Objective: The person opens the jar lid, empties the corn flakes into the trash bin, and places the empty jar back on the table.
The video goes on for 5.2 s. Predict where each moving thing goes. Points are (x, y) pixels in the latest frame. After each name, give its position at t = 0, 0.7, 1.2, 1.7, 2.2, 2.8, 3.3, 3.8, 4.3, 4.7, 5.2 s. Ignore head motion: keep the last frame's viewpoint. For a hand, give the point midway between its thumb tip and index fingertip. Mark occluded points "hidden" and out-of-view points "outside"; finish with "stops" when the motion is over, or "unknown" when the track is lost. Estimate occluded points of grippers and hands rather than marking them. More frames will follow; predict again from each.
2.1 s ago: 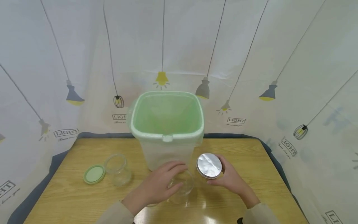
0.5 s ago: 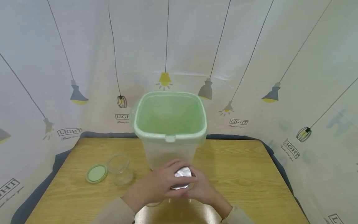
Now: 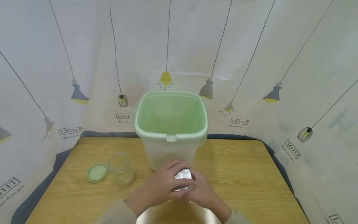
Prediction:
left hand: (192, 184) (190, 180) (186, 183) (187, 175) (186, 180) (187, 178) (187, 177) (184, 183) (185, 178) (186, 179) (183, 183)

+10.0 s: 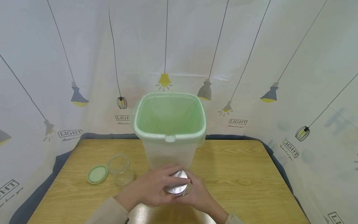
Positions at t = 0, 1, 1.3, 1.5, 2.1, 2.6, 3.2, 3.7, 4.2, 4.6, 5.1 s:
silver metal jar lid: (176, 182) (176, 182) (176, 182) (176, 181) (177, 180) (176, 175) (172, 170) (159, 180) (156, 192) (157, 210) (162, 215)
small clear corn flakes jar: (179, 188) (179, 188) (180, 188) (180, 188) (180, 187) (181, 187) (185, 182) (192, 178) (196, 177) (200, 176) (200, 176)
left hand: (184, 186) (183, 187) (183, 186) (184, 184) (185, 183) (185, 179) (179, 170) (166, 176) (162, 187) (162, 203) (166, 210)
right hand: (174, 180) (174, 180) (174, 180) (174, 181) (175, 180) (176, 182) (183, 178) (191, 176) (195, 174) (198, 173) (198, 172)

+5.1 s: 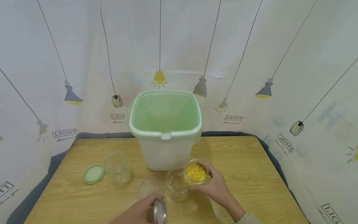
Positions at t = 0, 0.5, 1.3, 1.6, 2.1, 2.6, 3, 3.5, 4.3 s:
small clear corn flakes jar: (196, 173) (196, 173) (197, 172) (197, 172) (200, 170) (203, 167) (208, 161) (212, 155) (220, 129)
left hand: (164, 208) (162, 211) (164, 215) (160, 203) (144, 160) (132, 141) (129, 122) (137, 117) (139, 121)
right hand: (195, 169) (195, 169) (195, 169) (196, 169) (198, 166) (200, 164) (205, 159) (210, 152) (215, 129)

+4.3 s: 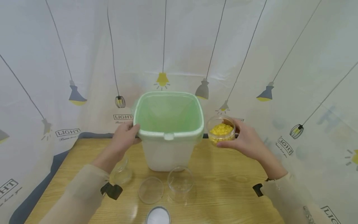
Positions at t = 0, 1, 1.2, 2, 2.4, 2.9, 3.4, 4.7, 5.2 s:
small clear corn flakes jar: (222, 131) (205, 102) (201, 101) (190, 100) (187, 103) (186, 104) (185, 105) stops
right hand: (217, 131) (202, 107) (198, 106) (191, 104) (190, 104) (189, 104) stops

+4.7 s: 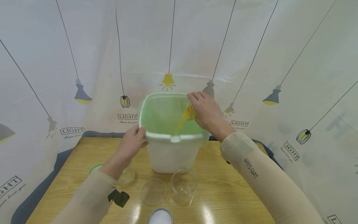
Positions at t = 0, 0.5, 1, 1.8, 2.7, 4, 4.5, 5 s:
small clear corn flakes jar: (190, 108) (190, 108) (189, 109) (189, 109) (190, 108) (192, 104) (199, 104) (215, 107)
right hand: (192, 104) (192, 104) (192, 104) (191, 105) (193, 103) (191, 107) (197, 106) (211, 110)

